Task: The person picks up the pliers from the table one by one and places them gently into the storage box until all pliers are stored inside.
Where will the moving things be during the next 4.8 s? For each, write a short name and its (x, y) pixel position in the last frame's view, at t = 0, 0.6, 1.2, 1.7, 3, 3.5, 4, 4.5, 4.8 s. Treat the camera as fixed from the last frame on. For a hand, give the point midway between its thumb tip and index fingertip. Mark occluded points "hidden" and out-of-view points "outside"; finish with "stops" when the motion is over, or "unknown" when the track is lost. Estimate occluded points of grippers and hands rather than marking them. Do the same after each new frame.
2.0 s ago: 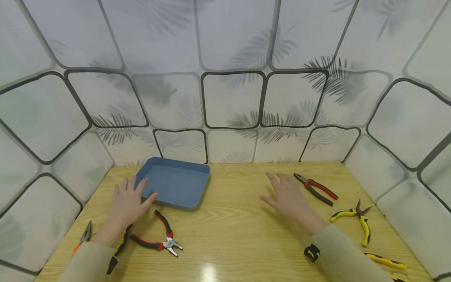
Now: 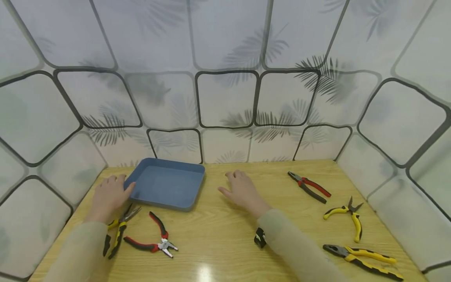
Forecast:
blue plastic storage tray: (166, 184) (166, 184) (166, 184) (166, 184) (175, 184) (181, 186) (187, 186) (194, 187) (197, 188)
left hand: (131, 179) (129, 182) (129, 183) (129, 184) (138, 186) (144, 189) (150, 190) (157, 192) (160, 192)
right hand: (222, 181) (212, 183) (203, 189) (199, 189) (213, 184) (219, 186) (225, 186) (232, 186) (235, 186)

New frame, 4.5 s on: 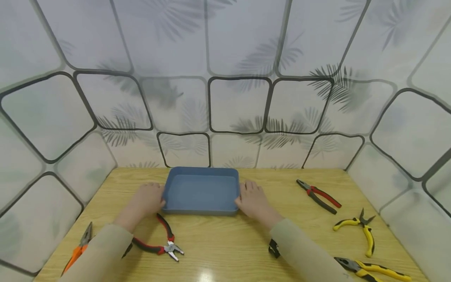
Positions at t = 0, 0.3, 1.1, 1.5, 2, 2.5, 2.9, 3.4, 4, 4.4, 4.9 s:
blue plastic storage tray: (202, 191) (205, 192) (212, 195) (217, 197) (223, 200) (229, 204) (232, 206) stops
left hand: (165, 194) (168, 195) (174, 199) (179, 201) (183, 204) (188, 208) (191, 210) (191, 213) (192, 213) (192, 213) (189, 219)
right hand: (240, 191) (243, 191) (251, 194) (256, 197) (263, 200) (269, 204) (272, 206) stops

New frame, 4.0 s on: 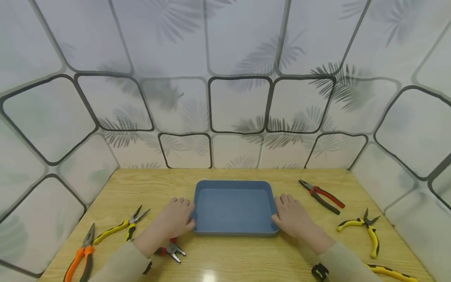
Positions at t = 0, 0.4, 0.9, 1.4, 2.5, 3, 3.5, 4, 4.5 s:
left hand: (193, 214) (194, 214) (190, 219) (182, 219) (171, 229) (168, 235) (169, 239) stops

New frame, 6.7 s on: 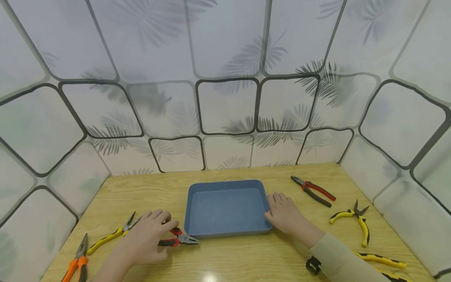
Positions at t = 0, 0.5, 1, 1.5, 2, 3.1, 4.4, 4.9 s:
red and black combination pliers: (173, 237) (175, 236) (183, 231) (191, 225) (198, 221) (210, 217) (217, 221) (217, 225)
left hand: (172, 238) (175, 237) (183, 231) (193, 225) (200, 220) (212, 217) (220, 220) (219, 220)

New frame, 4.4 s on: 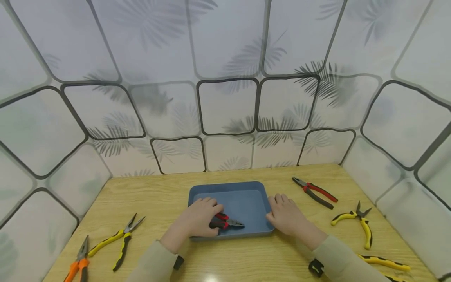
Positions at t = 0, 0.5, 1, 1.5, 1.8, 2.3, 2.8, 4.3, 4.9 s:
left hand: (221, 220) (220, 220) (218, 219) (215, 218) (210, 218) (200, 216) (191, 216) (162, 219) (145, 226)

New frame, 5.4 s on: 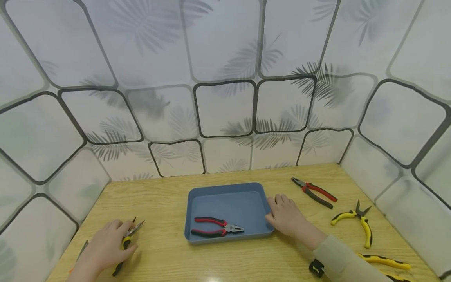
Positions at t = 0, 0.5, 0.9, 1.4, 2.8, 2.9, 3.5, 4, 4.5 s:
left hand: (138, 238) (134, 243) (133, 243) (132, 245) (120, 249) (121, 249) (119, 247) (121, 243) (121, 242)

